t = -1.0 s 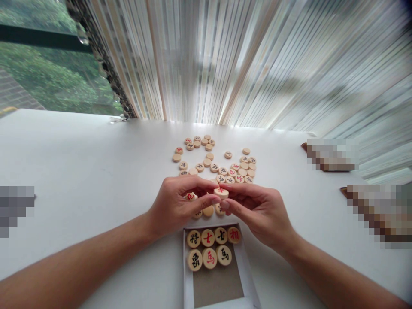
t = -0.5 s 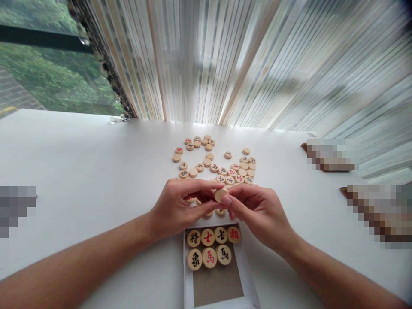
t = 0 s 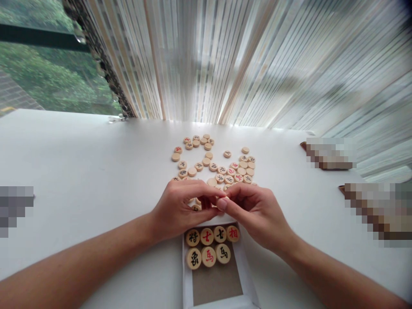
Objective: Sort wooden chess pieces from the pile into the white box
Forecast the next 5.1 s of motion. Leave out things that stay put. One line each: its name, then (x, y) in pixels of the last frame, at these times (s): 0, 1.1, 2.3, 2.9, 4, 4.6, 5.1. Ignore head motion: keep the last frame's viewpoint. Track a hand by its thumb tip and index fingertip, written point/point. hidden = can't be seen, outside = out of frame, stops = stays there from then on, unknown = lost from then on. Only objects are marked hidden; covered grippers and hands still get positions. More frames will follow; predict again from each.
round wooden chess piece with red 車 character: (221, 202) (222, 197) (231, 196) (249, 269) (236, 260) (236, 255) (237, 263)
left hand: (223, 208)/(227, 200) (224, 209)/(224, 194) (201, 187)/(214, 183) (202, 186)/(213, 184) stops
right hand: (214, 207)/(220, 207) (217, 204)/(217, 202) (227, 205)/(225, 194) (253, 276)/(250, 270) (244, 267)/(240, 268) (241, 263)/(238, 263) (243, 270)/(236, 268)

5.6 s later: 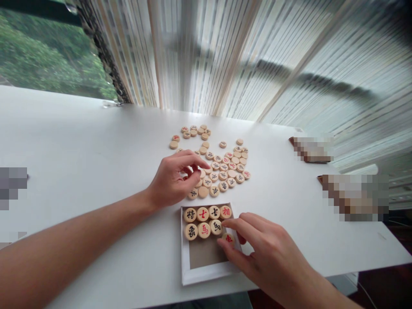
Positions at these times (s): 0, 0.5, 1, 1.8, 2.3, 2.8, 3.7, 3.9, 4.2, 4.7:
round wooden chess piece with red 車 character: (229, 239) (228, 238) (228, 239) (228, 233) (227, 229) stops
left hand: (199, 171)/(210, 171) (199, 171)/(210, 171) (198, 171)/(209, 172) (198, 172)/(209, 173) (198, 172)/(209, 174) (198, 172)/(209, 174) (198, 172)/(209, 174) (198, 172)/(209, 173) (196, 165)/(205, 165) (178, 140)/(185, 135)
right hand: (227, 235)/(223, 233) (225, 234)/(224, 231) (232, 244)/(233, 249) (231, 235)/(225, 238) (231, 228)/(224, 233) (231, 228)/(225, 234) (235, 232)/(229, 235) (242, 220)/(242, 224) (235, 161)/(239, 172) (249, 147)/(249, 155)

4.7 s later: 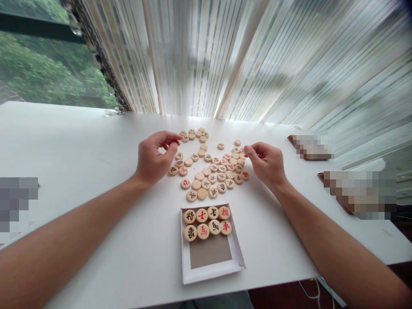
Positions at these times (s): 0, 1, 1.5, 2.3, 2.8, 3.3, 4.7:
round wooden chess piece with red 車 character: (231, 167) (231, 167) (231, 167) (233, 152) (230, 171) (225, 178) (219, 175)
left hand: (176, 144)/(182, 140) (177, 144)/(182, 141) (178, 144)/(183, 142) (179, 144)/(184, 142) (185, 149)/(192, 149) (200, 163)/(206, 166) (220, 177)/(221, 176)
right hand: (245, 148)/(246, 156) (241, 151)/(238, 154) (227, 156)/(224, 153) (230, 151)/(232, 152) (225, 175)/(224, 169) (221, 182)/(219, 173) (219, 182)/(221, 173)

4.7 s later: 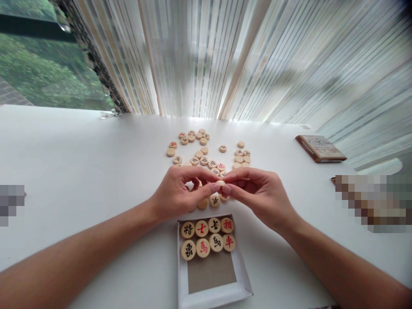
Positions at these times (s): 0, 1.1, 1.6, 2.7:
left hand: (222, 187)/(223, 185) (221, 184)/(225, 175) (223, 187)/(225, 174) (223, 193)/(227, 180)
right hand: (221, 194)/(223, 182) (224, 186)/(222, 177) (224, 182)/(217, 173) (216, 200)/(218, 183)

